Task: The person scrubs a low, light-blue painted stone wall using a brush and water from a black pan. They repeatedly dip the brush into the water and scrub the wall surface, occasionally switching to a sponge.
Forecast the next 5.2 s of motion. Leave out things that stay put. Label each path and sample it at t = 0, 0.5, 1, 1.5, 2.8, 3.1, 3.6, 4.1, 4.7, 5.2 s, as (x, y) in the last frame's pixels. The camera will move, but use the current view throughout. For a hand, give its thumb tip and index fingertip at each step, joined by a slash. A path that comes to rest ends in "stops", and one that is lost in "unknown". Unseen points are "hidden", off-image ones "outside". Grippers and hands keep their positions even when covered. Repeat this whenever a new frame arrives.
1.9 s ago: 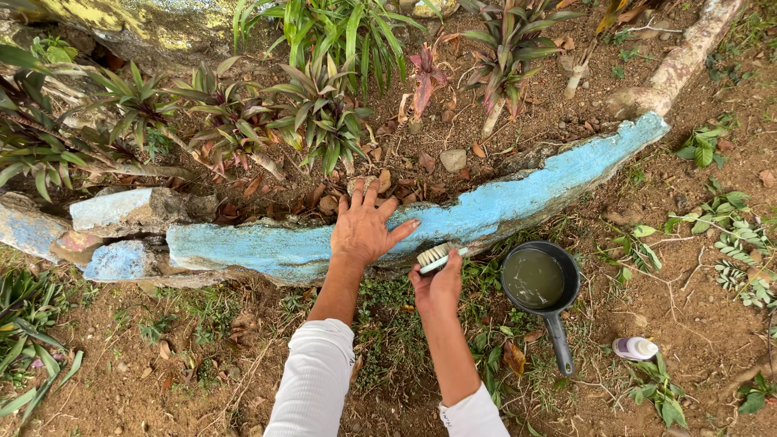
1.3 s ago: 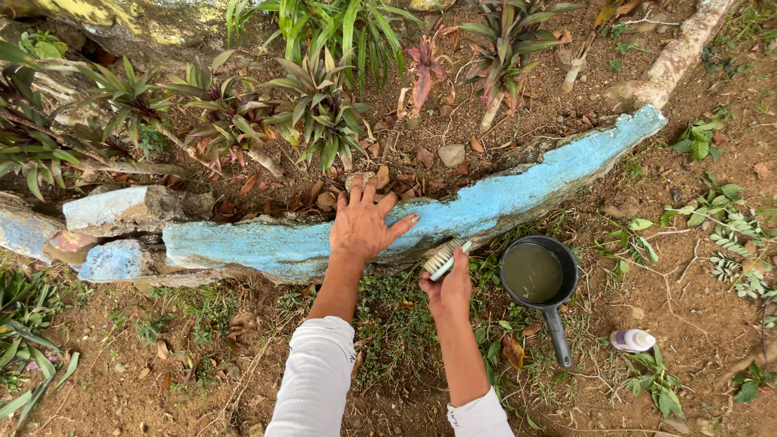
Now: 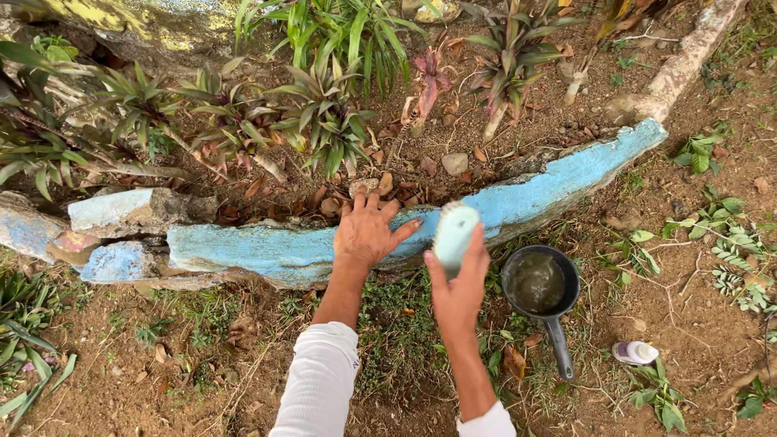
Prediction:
light-blue scrub brush: (454, 240) (418, 270) (408, 280) (427, 265) (376, 276) (406, 284) (410, 288) (432, 295) (529, 276) (491, 262)
right hand: (432, 259)/(482, 231) (393, 283)/(447, 267) (387, 290)/(432, 268) (400, 275)/(454, 259) (357, 296)/(385, 273) (390, 292)/(435, 280) (393, 295)/(437, 283) (414, 311)/(451, 281) (525, 288)/(551, 269) (470, 278)/(519, 247)

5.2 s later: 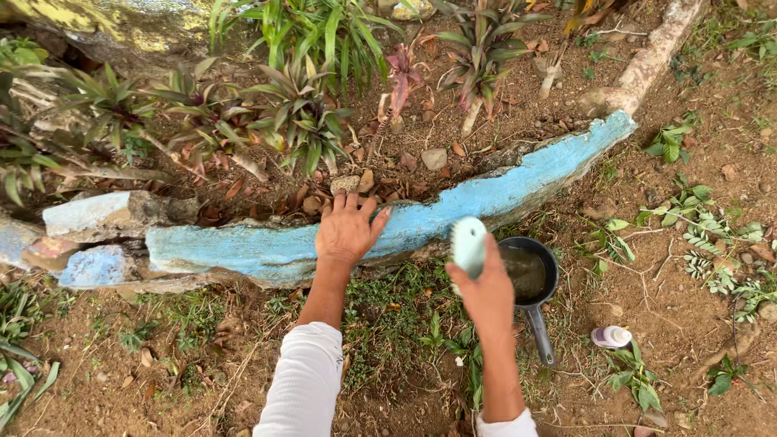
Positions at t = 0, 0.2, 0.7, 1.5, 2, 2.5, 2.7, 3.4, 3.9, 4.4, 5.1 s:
light-blue scrub brush: (467, 252) (367, 242) (312, 252) (314, 259) (453, 219) (398, 237) (453, 226) (506, 267) (500, 264) (498, 271) (464, 236)
left hand: (386, 213)/(370, 203) (350, 218)/(347, 201) (268, 256)/(235, 227) (263, 257)/(235, 234) (262, 259)/(241, 231) (262, 258)/(242, 230) (264, 255)/(244, 228) (363, 235)/(350, 211) (363, 229)/(346, 210) (374, 242)/(353, 208) (372, 242)/(353, 210)
right hand: (448, 269)/(493, 237) (360, 270)/(383, 220) (299, 278)/(332, 236) (315, 284)/(335, 232) (432, 232)/(474, 202) (397, 261)/(409, 214) (441, 248)/(476, 208) (502, 281)/(521, 263) (502, 282)/(516, 255) (490, 262)/(511, 268) (471, 223)/(493, 231)

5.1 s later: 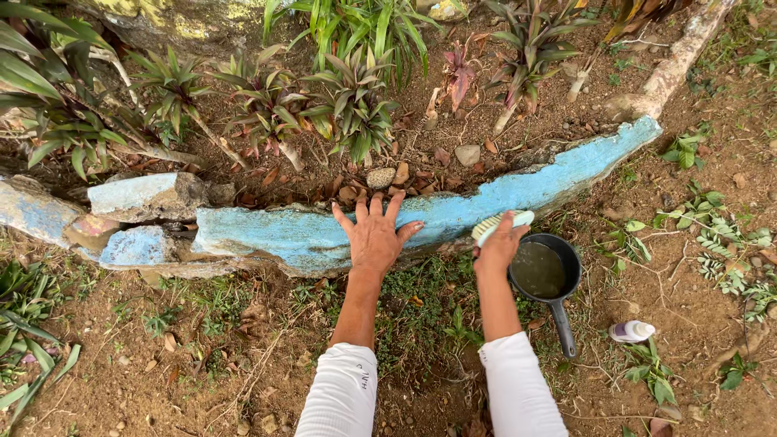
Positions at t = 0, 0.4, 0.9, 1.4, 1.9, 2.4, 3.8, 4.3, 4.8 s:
light-blue scrub brush: (503, 226) (464, 243) (474, 234) (501, 228) (518, 219) (484, 237) (477, 243) (522, 226) (494, 238)
right hand: (513, 212)/(530, 223) (459, 233)/(498, 241) (469, 228)/(503, 237) (507, 218)/(529, 233) (529, 207)/(542, 223) (502, 226)/(485, 231) (490, 241)/(503, 242) (530, 227)/(547, 230) (504, 236)/(520, 238)

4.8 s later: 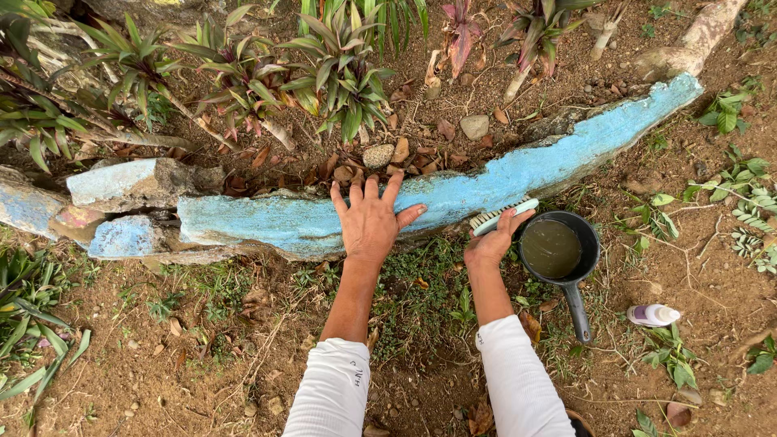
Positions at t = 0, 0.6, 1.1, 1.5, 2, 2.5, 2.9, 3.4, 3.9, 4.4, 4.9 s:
light-blue scrub brush: (503, 216) (466, 234) (500, 223) (520, 216) (484, 240) (489, 242) (485, 236) (551, 245) (554, 238) (523, 208) (519, 228)
right hand: (514, 214)/(532, 215) (478, 232)/(478, 230) (518, 215)/(498, 211) (525, 213)/(548, 209) (493, 239)/(507, 231) (489, 240)/(511, 227) (487, 231)/(510, 216) (537, 254)/(567, 246) (541, 245)/(574, 233) (516, 208)/(559, 196) (532, 221)/(527, 215)

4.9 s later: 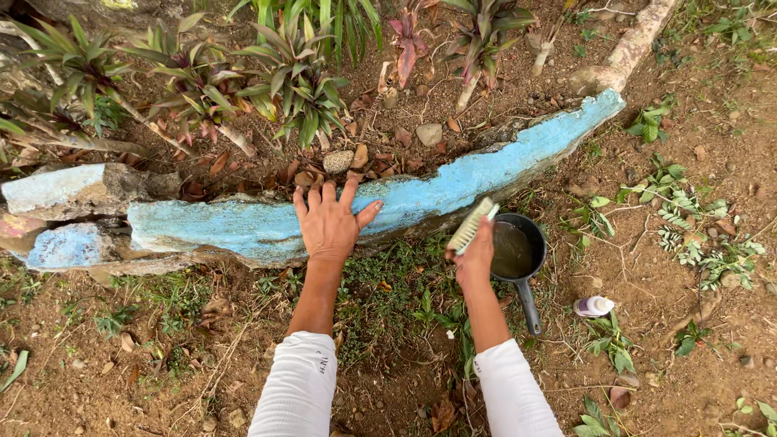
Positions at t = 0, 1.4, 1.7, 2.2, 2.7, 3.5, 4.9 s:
light-blue scrub brush: (474, 227) (439, 231) (446, 233) (418, 257) (430, 226) (460, 221) (425, 236)
right hand: (485, 220)/(481, 215) (434, 227)/(467, 219) (439, 236)/(473, 226) (417, 254)/(443, 247) (442, 223)/(426, 222) (476, 219)/(450, 218) (432, 233)/(452, 235)

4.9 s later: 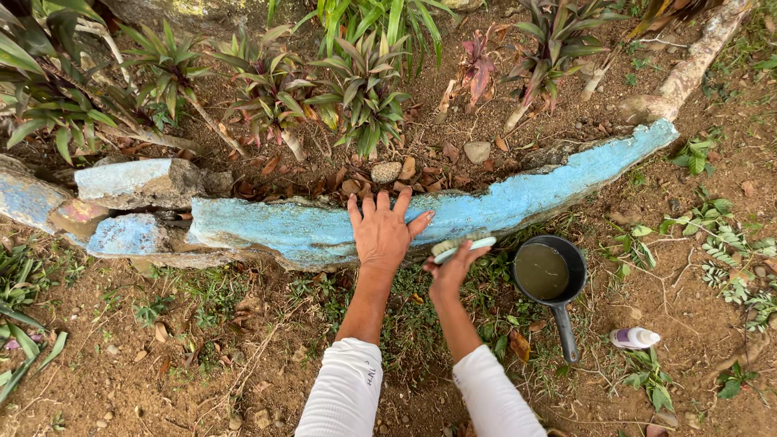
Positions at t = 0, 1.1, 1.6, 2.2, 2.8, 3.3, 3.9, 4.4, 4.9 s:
light-blue scrub brush: (463, 246) (444, 251) (418, 258) (442, 255) (538, 259) (535, 255) (406, 249) (418, 238) (417, 242)
left hand: (430, 212)/(405, 187) (432, 211)/(407, 186) (433, 210)/(406, 186) (429, 210)/(402, 185) (428, 209)/(404, 181) (413, 207)/(398, 179) (355, 204)/(334, 189) stops
right hand: (471, 244)/(488, 248) (451, 246)/(471, 245) (423, 250)/(442, 251) (445, 251)/(465, 248) (524, 274)/(555, 261) (518, 258)/(560, 250) (426, 243)/(409, 242) (439, 238)/(422, 229) (428, 237)/(416, 232)

